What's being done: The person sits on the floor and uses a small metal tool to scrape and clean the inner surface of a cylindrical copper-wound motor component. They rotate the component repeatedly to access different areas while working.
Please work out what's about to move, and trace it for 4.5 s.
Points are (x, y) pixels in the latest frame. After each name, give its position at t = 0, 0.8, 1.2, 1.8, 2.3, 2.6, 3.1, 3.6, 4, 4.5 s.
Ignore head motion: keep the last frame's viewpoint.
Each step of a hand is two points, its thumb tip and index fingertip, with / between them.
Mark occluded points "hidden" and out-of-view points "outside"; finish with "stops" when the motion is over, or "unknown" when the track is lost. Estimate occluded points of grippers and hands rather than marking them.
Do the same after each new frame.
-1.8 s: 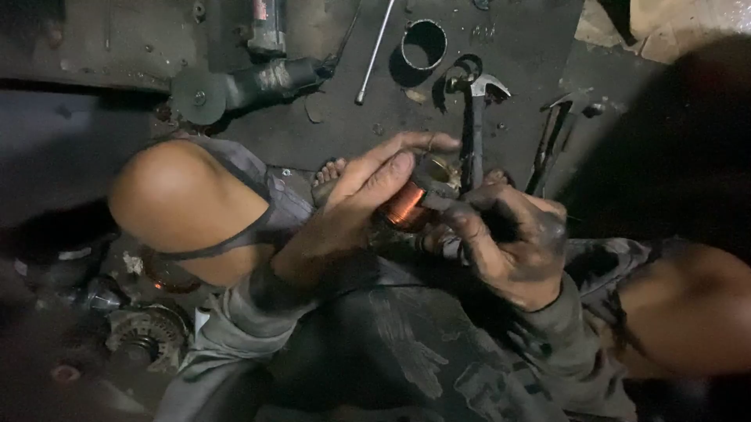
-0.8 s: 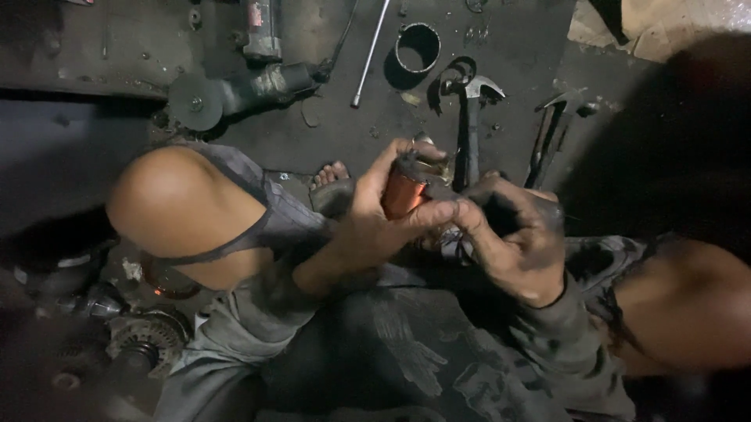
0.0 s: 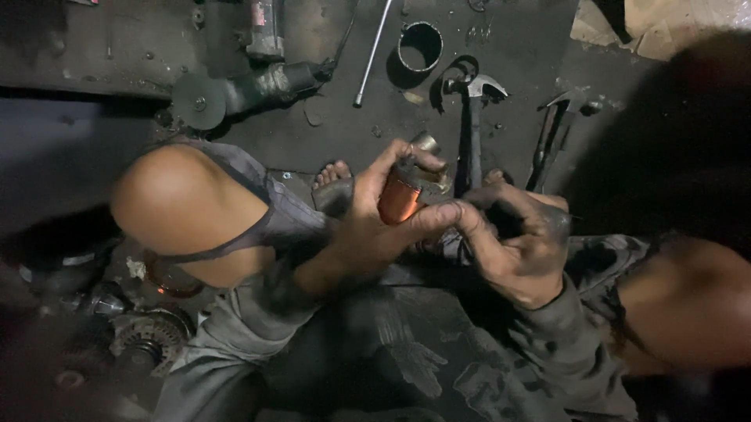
copper-wound cylindrical coil: (402, 196) (407, 190) (407, 197) (405, 202) (400, 194) (420, 215) (397, 186) (402, 194) (405, 190) (410, 192)
small flat metal scraper blade: (441, 200) (451, 204) (444, 210) (450, 214) (435, 204) (579, 127) (439, 209) (436, 206) (436, 191) (500, 150)
left hand: (450, 220)/(440, 171) (448, 229)/(439, 169) (451, 248)/(448, 188) (442, 252)/(443, 203) (434, 234)/(435, 189) (450, 240)/(436, 225) (429, 219)/(429, 175) (435, 228)/(429, 167) (449, 213)/(436, 167) (441, 227)/(433, 176)
right hand: (456, 204)/(470, 204) (460, 216)/(461, 226) (457, 213)/(466, 239) (461, 212)/(463, 214) (456, 201)/(453, 205) (584, 153)/(589, 172) (453, 217)/(455, 229) (453, 211)/(454, 223) (443, 200)/(448, 202) (506, 165)/(506, 181)

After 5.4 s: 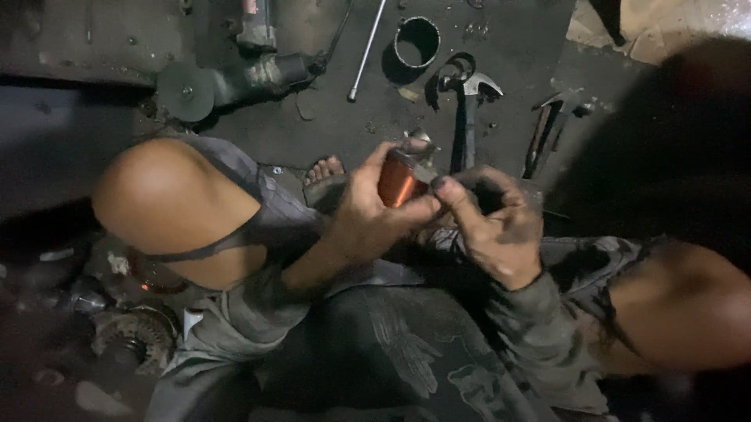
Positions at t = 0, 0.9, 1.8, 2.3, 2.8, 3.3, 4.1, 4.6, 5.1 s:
small flat metal scraper blade: (428, 177) (472, 166) (443, 200) (437, 211) (438, 210) (442, 212) (490, 190) (451, 194) (455, 194)
left hand: (437, 200)/(421, 150) (394, 179)/(422, 153) (424, 216)/(435, 142) (439, 225)/(423, 149) (440, 210)/(423, 149) (440, 215)/(424, 150) (426, 208)/(424, 126) (423, 217)/(434, 151) (416, 208)/(444, 156)
right hand: (431, 177)/(445, 188) (484, 157)/(468, 170) (444, 196)/(456, 234) (450, 203)/(456, 236) (462, 210)/(456, 221) (467, 214)/(468, 238) (497, 200)/(489, 195) (467, 197)/(461, 183) (475, 199)/(473, 189)

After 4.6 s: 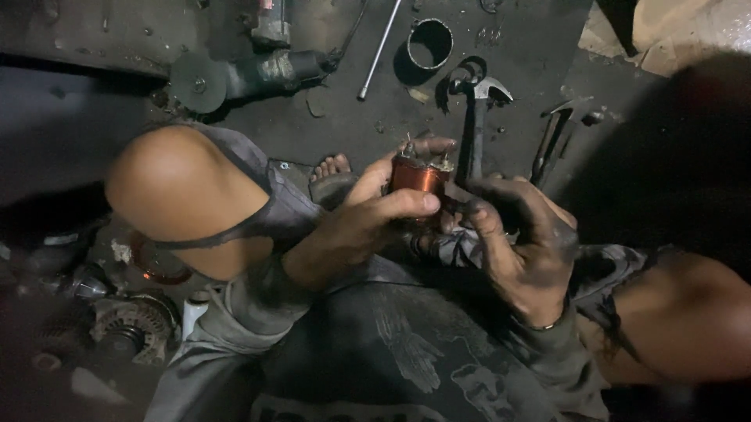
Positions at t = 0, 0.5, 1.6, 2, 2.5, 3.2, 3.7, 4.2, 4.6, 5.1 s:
copper-wound cylindrical coil: (419, 185) (418, 191) (415, 217) (409, 213) (410, 212) (398, 197) (403, 202) (398, 198) (398, 195) (402, 190)
small flat metal scraper blade: (460, 195) (464, 194) (455, 235) (449, 232) (440, 234) (427, 218) (424, 220) (420, 218) (422, 215) (420, 210)
left hand: (433, 214)/(446, 151) (426, 205)/(455, 156) (454, 267)/(468, 205) (443, 262)/(457, 194) (438, 260)/(452, 196) (436, 250)/(439, 174) (428, 251)/(438, 182) (424, 237)/(430, 177) (433, 244)/(435, 174) (435, 244)/(434, 170)
right hand: (476, 198)/(470, 183) (484, 200)/(482, 190) (470, 243)/(481, 228) (468, 235)/(479, 225) (456, 235)/(468, 250) (435, 220)/(432, 238) (427, 229)/(459, 216) (427, 217)/(434, 242) (433, 214)/(439, 238) (436, 210)/(440, 241)

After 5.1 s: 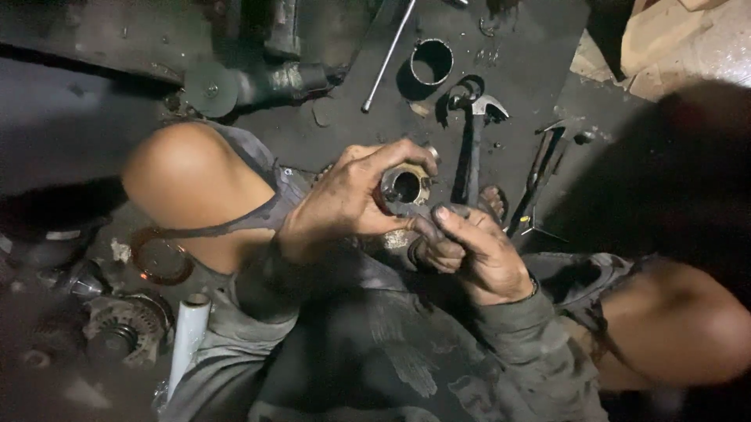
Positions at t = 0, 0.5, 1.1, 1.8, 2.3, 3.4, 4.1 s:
copper-wound cylindrical coil: (405, 189) (410, 188) (418, 190) (412, 198) (413, 195) (387, 176) (420, 199)
small flat metal scraper blade: (420, 211) (435, 208) (434, 214) (429, 216) (440, 210) (448, 211) (449, 206)
left hand: (434, 239)/(435, 171) (440, 244)/(442, 167) (448, 246)/(451, 172) (436, 243)/(441, 184) (441, 233)/(445, 180) (416, 222)/(433, 169) (441, 249)/(454, 180)
right hand: (435, 211)/(438, 241) (447, 209)/(437, 225) (444, 216)/(443, 231) (438, 215)/(433, 240) (446, 210)/(443, 233) (467, 216)/(450, 212) (447, 213)/(453, 203)

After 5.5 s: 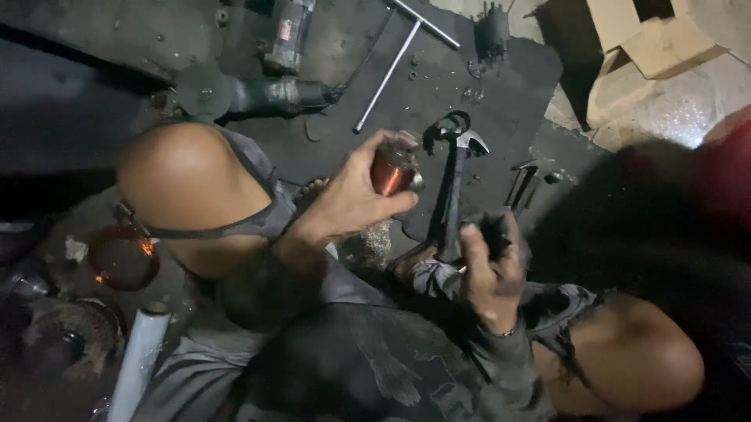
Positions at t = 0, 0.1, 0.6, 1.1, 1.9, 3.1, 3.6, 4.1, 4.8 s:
copper-wound cylindrical coil: (393, 171) (395, 174) (410, 190) (416, 187) (425, 188) (419, 187) (424, 195) (419, 196) (417, 195)
small flat metal scraper blade: (473, 223) (473, 216) (494, 210) (476, 218) (450, 215) (455, 217) (447, 216) (444, 218) (439, 212)
left hand: (414, 206)/(414, 149) (422, 209)/(423, 154) (411, 191)/(433, 149) (433, 212)/(433, 136) (443, 233)/(446, 151) (442, 216)/(444, 151) (451, 230)/(460, 168) (445, 224)/(458, 170) (450, 222)/(464, 172)
right hand: (462, 221)/(470, 216) (464, 226)/(464, 223) (480, 253)/(499, 223) (478, 240)/(483, 220) (453, 223)/(454, 217) (469, 225)/(459, 227) (449, 223)/(443, 223) (450, 223)/(438, 232) (446, 223)/(439, 221)

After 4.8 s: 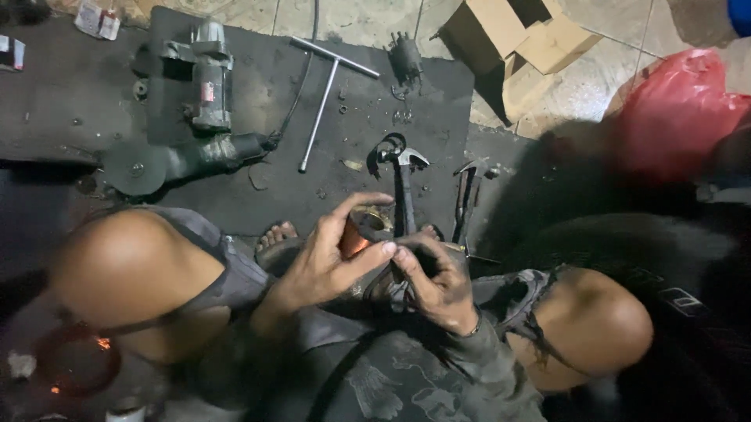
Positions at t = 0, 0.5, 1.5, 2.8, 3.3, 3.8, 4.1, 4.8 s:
copper-wound cylindrical coil: (361, 232) (374, 242) (365, 229) (316, 234) (319, 232) (363, 195) (372, 205) (377, 212)
small flat metal scraper blade: (388, 239) (393, 246) (390, 240) hidden (450, 197) (434, 191) (410, 191) (415, 207)
left hand: (397, 250)/(399, 201) (390, 218)/(394, 202) (373, 224)/(381, 209) (322, 230)/(344, 211) (303, 162)/(350, 217) (355, 137)/(395, 186) (374, 158)/(403, 185) (393, 180)/(407, 177)
right hand: (397, 249)/(390, 248) (403, 249)/(394, 260) (398, 247)/(389, 264) (341, 255)/(359, 281) (460, 187)/(452, 197) (445, 202)/(436, 195) (417, 208)/(412, 199) (420, 208)/(424, 208)

